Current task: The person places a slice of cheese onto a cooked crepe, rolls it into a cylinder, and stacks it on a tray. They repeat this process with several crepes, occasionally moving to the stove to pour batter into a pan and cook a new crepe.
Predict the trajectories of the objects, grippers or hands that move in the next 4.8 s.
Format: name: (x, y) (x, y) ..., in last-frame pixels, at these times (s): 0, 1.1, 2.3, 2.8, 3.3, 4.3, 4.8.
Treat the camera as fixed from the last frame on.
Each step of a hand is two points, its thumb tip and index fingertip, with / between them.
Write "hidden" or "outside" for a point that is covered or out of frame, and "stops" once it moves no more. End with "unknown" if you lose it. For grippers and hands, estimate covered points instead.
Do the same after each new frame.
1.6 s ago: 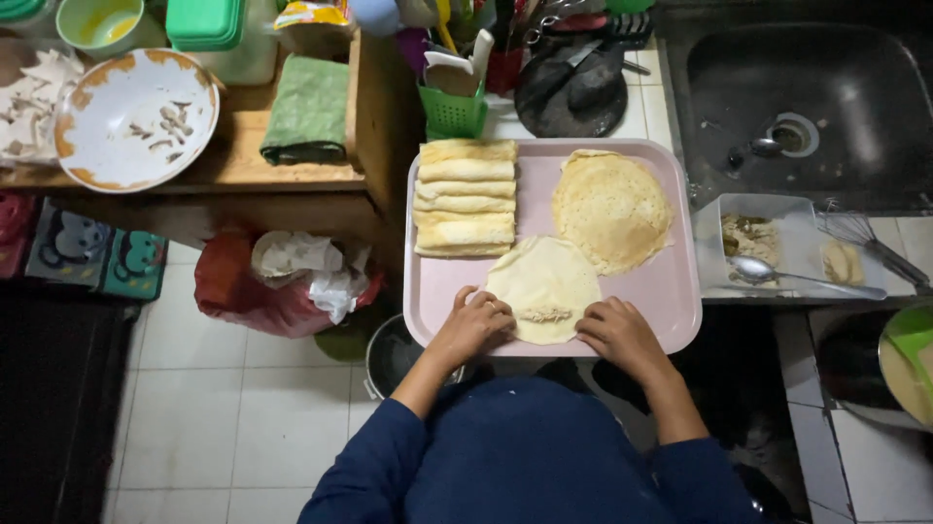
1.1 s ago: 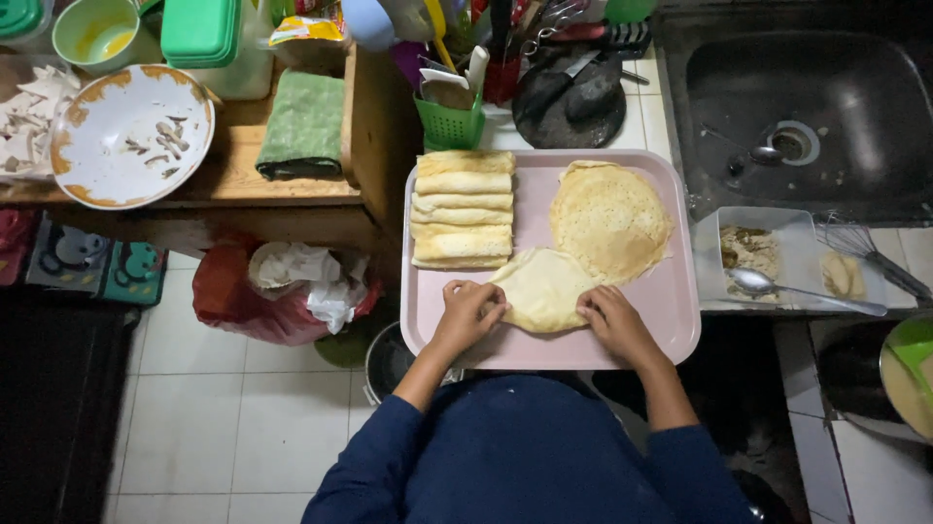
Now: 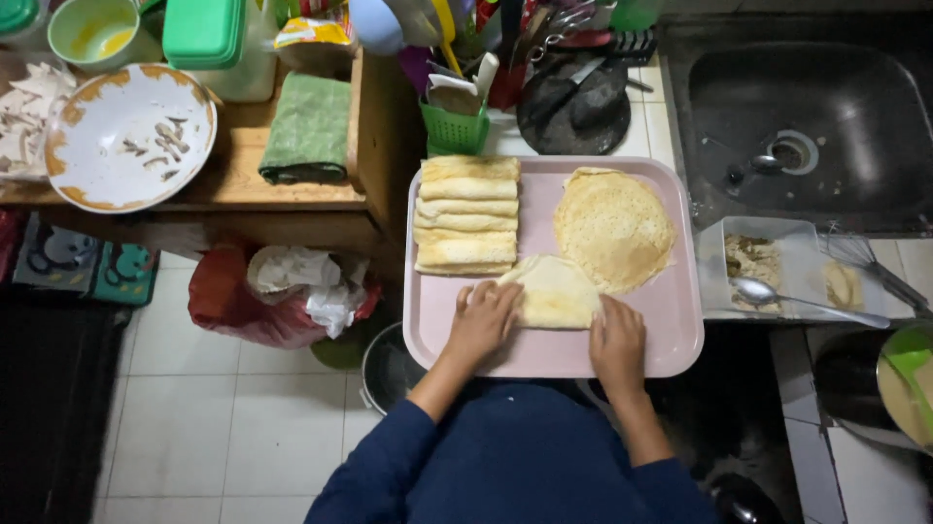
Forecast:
pale crepe with filling: (553, 294) (547, 294) (533, 295) (546, 291) (549, 284) stops
left hand: (516, 317)/(519, 288) (515, 304)/(519, 292) (512, 326)/(519, 319) (522, 329)/(527, 310) (530, 308)/(533, 297) (531, 301)/(540, 287) (539, 300)/(539, 280)
right hand: (598, 316)/(600, 297) (573, 327)/(562, 307) (529, 257)/(531, 241) (567, 336)/(568, 313) (571, 307)/(567, 292) (552, 306)/(549, 287) (556, 301)/(550, 287)

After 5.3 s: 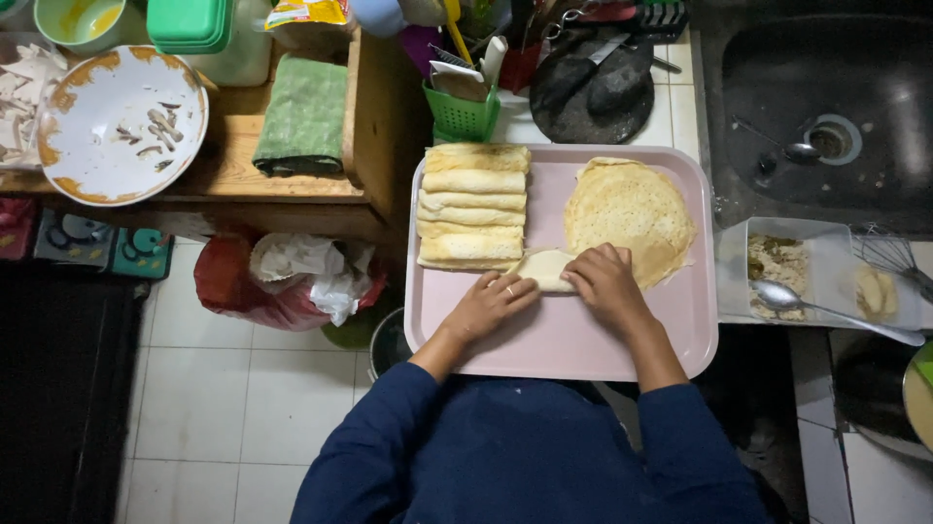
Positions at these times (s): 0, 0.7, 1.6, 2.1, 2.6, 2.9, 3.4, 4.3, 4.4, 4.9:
pale crepe with filling: (548, 272) (553, 270) (558, 279) (554, 281) (563, 281) (562, 307) (556, 321) (553, 327) (552, 312) (543, 335)
left hand: (525, 305)/(536, 296) (531, 281)/(539, 273) (537, 272)/(540, 269) (535, 301)/(537, 299) (550, 293)/(556, 272) (551, 333)/(557, 301) (539, 344)/(543, 310) (542, 338)/(548, 313) (536, 323)/(547, 299) (523, 333)/(528, 299)
right hand: (565, 277)/(567, 276) (564, 289)/(564, 271) (577, 277)/(573, 269) (574, 305)/(572, 294) (564, 296)/(571, 267) (562, 322)/(569, 298) (562, 336)/(572, 314) (567, 340)/(565, 319) (563, 330)/(560, 303) (563, 323)/(562, 301)

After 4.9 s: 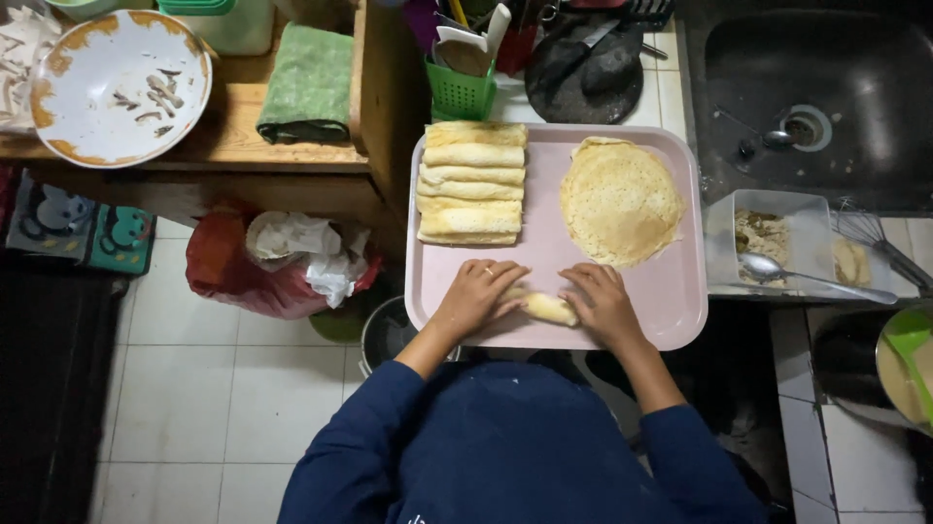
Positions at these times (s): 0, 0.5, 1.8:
pale crepe with filling: (542, 306) (533, 311) (467, 200)
left hand: (522, 304)/(528, 270) (518, 324)/(522, 294) (456, 222)/(448, 197)
right hand: (561, 294)/(560, 273) (542, 329)/(540, 301) (490, 218)/(485, 199)

